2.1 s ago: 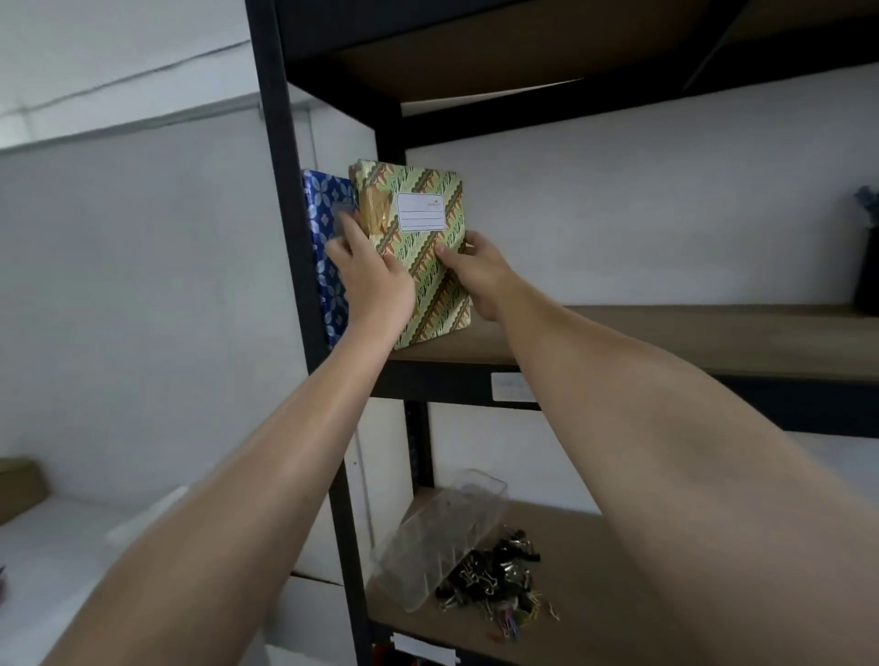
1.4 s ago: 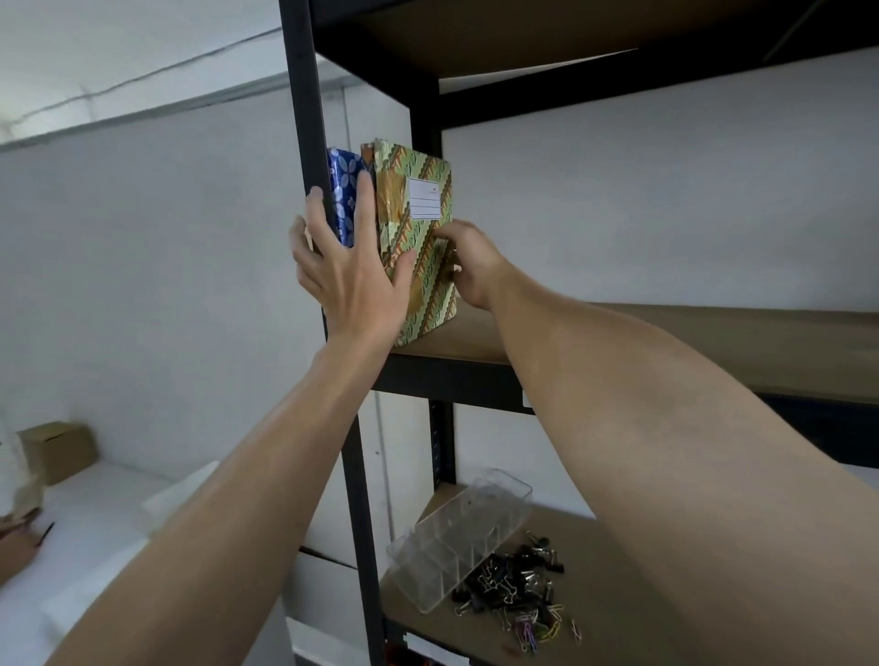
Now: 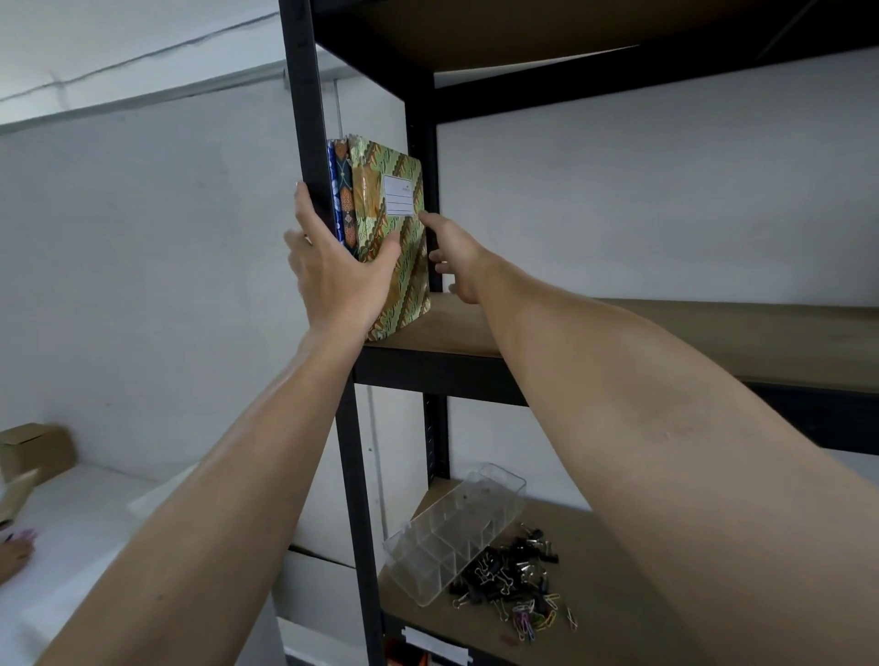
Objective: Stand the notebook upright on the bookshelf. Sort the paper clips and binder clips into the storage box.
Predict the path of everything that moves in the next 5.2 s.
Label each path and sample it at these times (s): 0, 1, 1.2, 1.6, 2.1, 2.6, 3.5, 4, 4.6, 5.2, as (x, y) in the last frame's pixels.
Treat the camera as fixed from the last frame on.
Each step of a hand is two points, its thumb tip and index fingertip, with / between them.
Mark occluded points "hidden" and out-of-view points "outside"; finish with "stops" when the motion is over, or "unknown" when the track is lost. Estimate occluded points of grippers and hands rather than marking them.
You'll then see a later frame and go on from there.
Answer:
green patterned notebook: (390, 236) (402, 313) stops
blue patterned notebook: (335, 213) (338, 297) (338, 297) (338, 297) (338, 297) hidden hidden hidden hidden hidden
orange and dark patterned notebook: (347, 209) (351, 308) (351, 308) (351, 308) (351, 308) hidden hidden hidden hidden hidden
clear plastic storage box: (455, 533) (455, 533) (455, 533) (455, 533) (469, 526) (460, 526) (547, 512) (548, 489) (548, 492) (556, 507)
pile of binder clips and paper clips: (511, 582) (511, 582) (511, 582) (511, 582) (511, 582) (511, 582) (511, 582) (525, 590) (519, 588) (533, 588)
left hand: (396, 231)/(303, 186) (540, 423)/(527, 441) (535, 530)/(523, 548) (532, 530)/(515, 541) (487, 510)/(449, 486) (489, 541)/(474, 487) (547, 537)/(561, 481) (540, 553)/(527, 564) (577, 580)/(566, 546) (554, 567)/(551, 563)
right hand: (419, 215)/(427, 231) (601, 429)/(597, 453) (623, 556)/(616, 566) (585, 531)/(583, 534) (503, 511)/(498, 476) (519, 511)/(480, 476) (569, 556)/(564, 473) (567, 534)/(576, 462) (569, 534)/(577, 465) (573, 547)/(579, 478)

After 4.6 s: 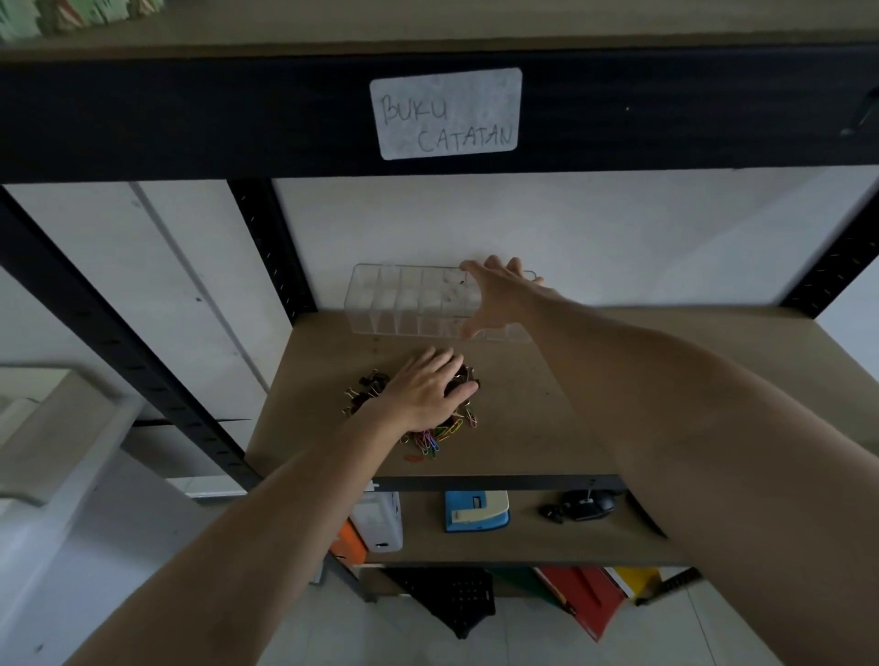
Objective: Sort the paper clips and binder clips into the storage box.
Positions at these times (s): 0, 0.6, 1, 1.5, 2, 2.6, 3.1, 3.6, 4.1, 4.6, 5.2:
clear plastic storage box: (434, 302) (444, 315) (442, 323) (439, 323) (446, 324) (444, 331) stops
pile of binder clips and paper clips: (416, 409) (431, 410) (423, 409) (423, 409) (423, 409) (423, 409) (423, 409) (423, 409) (442, 419) stops
left hand: (474, 382)/(459, 351) (451, 378)/(445, 372) (419, 352)/(399, 303) (386, 292)/(367, 275) (373, 256)/(350, 252) (383, 282)/(384, 280) (454, 374)/(464, 364) (452, 390)/(475, 372) (453, 382)/(461, 373) (459, 407)/(464, 370) (452, 376)/(461, 366)
right hand: (462, 341)/(464, 264) (467, 351)/(466, 278) (462, 357)/(461, 288) (467, 298)/(472, 284) (500, 257)/(521, 232) (489, 269)/(494, 277) (484, 329)/(488, 350) (496, 340)/(494, 369) (500, 340)/(488, 365) (502, 345)/(489, 368) (500, 350)/(497, 371)

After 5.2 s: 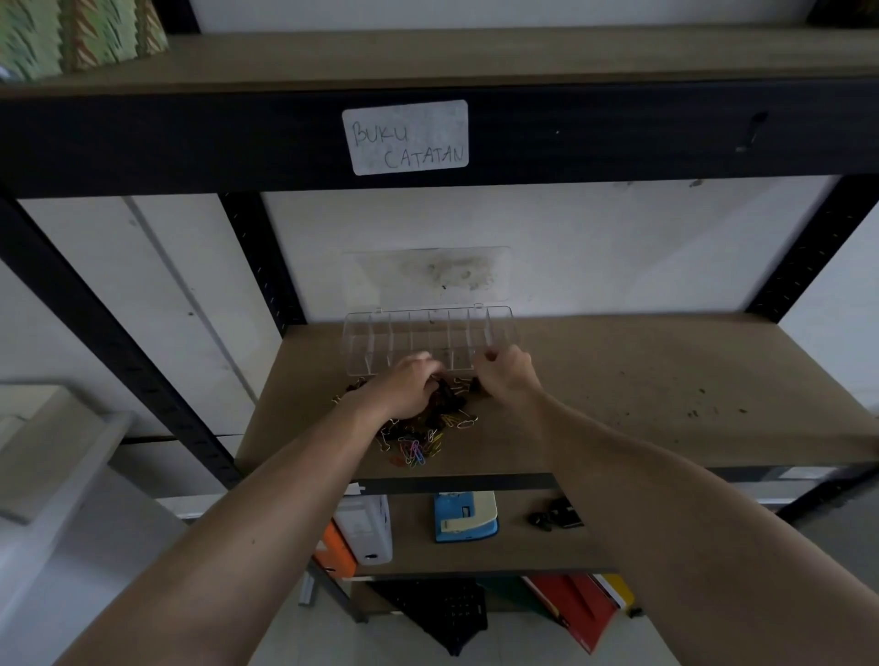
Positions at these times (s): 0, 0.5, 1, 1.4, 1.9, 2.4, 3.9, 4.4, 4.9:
pile of binder clips and paper clips: (426, 419) (412, 423) (409, 426) (408, 427) (410, 431) (415, 430) (427, 438) stops
bunch of black binder clips: hidden hidden hidden hidden hidden hidden (448, 310) (487, 274) (478, 295)
left hand: (436, 381)/(445, 372) (397, 375)/(414, 375) (392, 368)/(410, 365) (391, 365)/(408, 362) (400, 354)/(410, 362) (394, 349)/(403, 360) (389, 324)/(400, 339) (436, 308)/(441, 320) (442, 305)/(445, 315)
right hand: (481, 356)/(479, 376) (402, 411)/(425, 366) (414, 400)/(414, 376) (423, 400)/(416, 373) (435, 410)/(415, 363) (407, 397)/(403, 370) (434, 321)/(433, 328) (477, 286)/(478, 279) (479, 301)/(477, 292)

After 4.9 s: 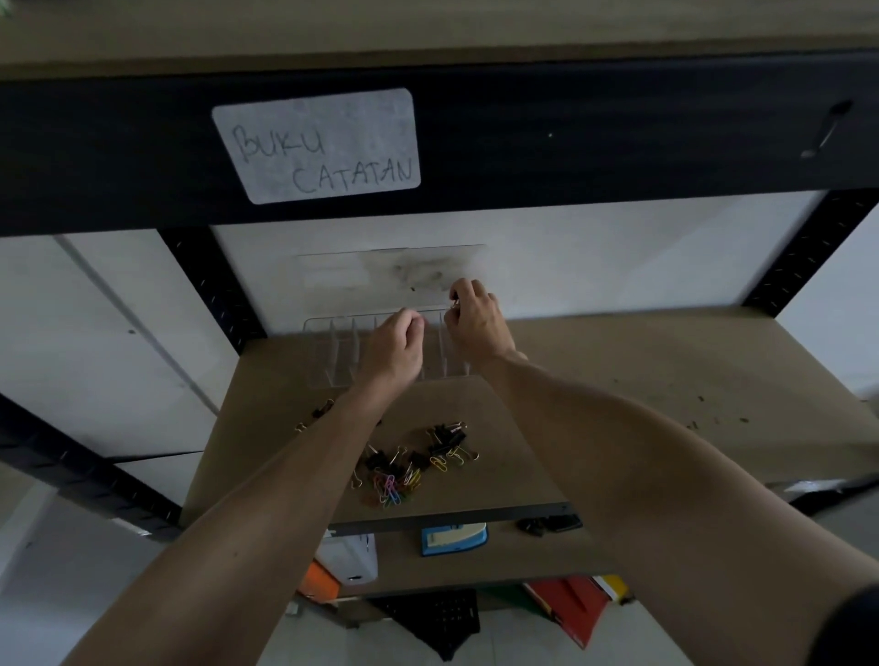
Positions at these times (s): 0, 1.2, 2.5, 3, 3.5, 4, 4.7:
bunch of black binder clips: (457, 302) (480, 317) (472, 344) stops
bunch of black binder clips: hidden hidden (358, 413) (363, 406) (352, 375) (336, 383) (331, 388)
left hand: (417, 317)/(421, 327) (409, 318)/(415, 327) (374, 417)/(361, 399) (361, 420)/(353, 393) (351, 379)/(357, 368) (339, 371)/(347, 358) (332, 357)/(339, 357)
right hand: (458, 309)/(456, 298) (475, 313)/(485, 312) (381, 407)/(373, 400) (383, 397)/(376, 403) (389, 385)/(381, 387) (393, 376)/(387, 384) (393, 380)/(393, 395)

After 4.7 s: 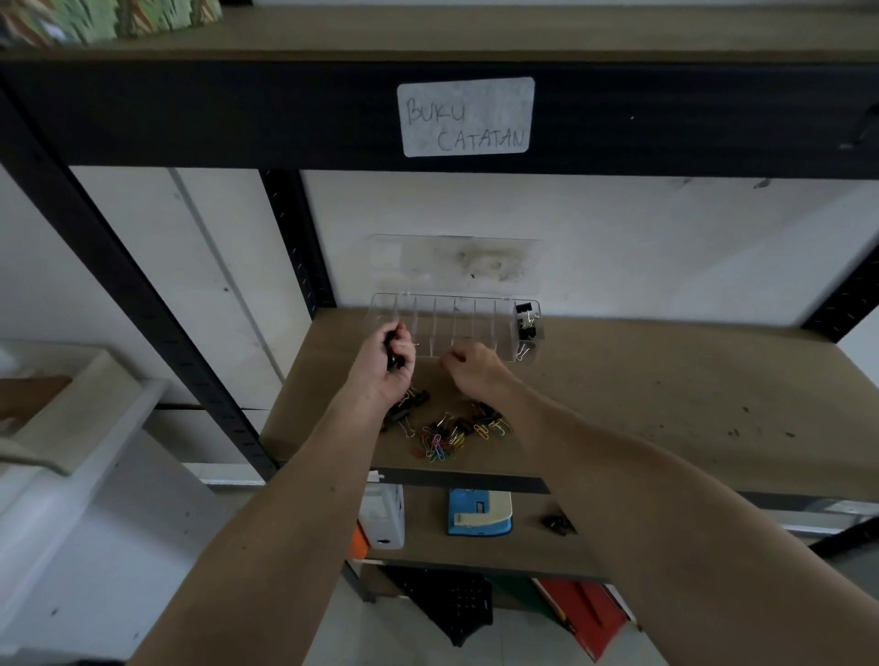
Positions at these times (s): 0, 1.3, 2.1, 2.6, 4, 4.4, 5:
bunch of black binder clips: (393, 352) (435, 325) (489, 281) (484, 286) (485, 334) stops
left hand: (398, 323)/(404, 324) (438, 302)/(448, 305) (503, 261)/(502, 279) (484, 282)/(490, 276) (499, 414)/(516, 390) (498, 412)/(514, 392) (503, 401)/(503, 392)
right hand: (447, 353)/(445, 367) (439, 290)/(442, 317) (536, 283)/(531, 287) (539, 288)/(531, 296) (532, 312)/(514, 339) (538, 319)/(521, 345) (537, 333)/(522, 357)

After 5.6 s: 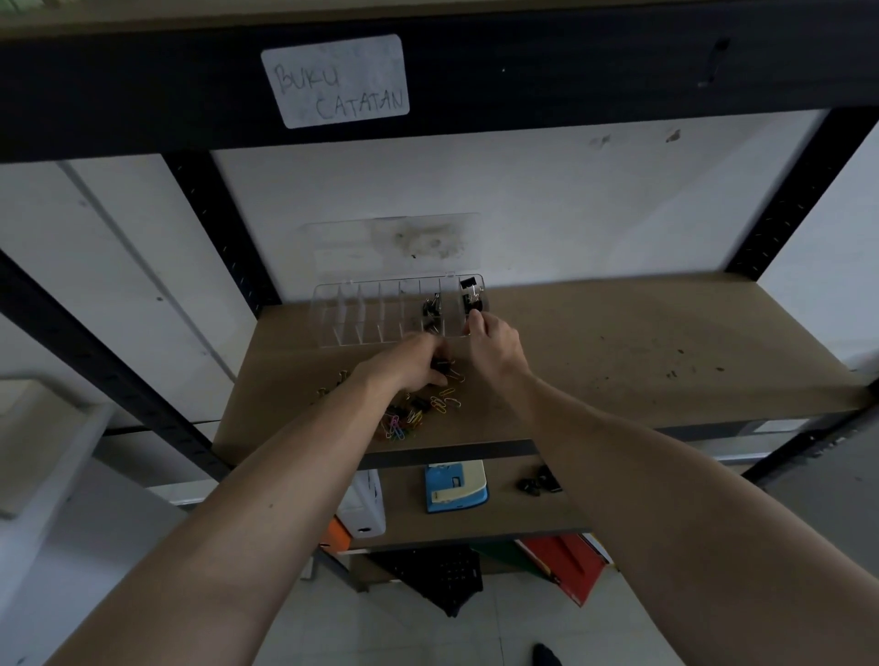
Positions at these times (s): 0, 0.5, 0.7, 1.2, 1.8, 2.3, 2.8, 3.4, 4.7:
bunch of black binder clips: (442, 367) (422, 340) (423, 321) (445, 342) (420, 362) (421, 363) (419, 341) (440, 342) (435, 346)
left hand: (445, 382)/(449, 353) (443, 359)/(435, 339) (446, 334)/(438, 321) (445, 326)/(450, 292) (360, 396)/(367, 362) (366, 377)/(372, 365) (415, 328)/(417, 311) (385, 358)/(388, 351) (405, 317)/(413, 304)
right hand: (476, 312)/(466, 338) (471, 321)/(456, 347) (476, 321)/(448, 341) (442, 325)/(428, 328) (414, 347)/(410, 355) (411, 342)/(412, 353) (430, 307)/(404, 331) (429, 322)/(428, 329) (420, 319)/(421, 336)

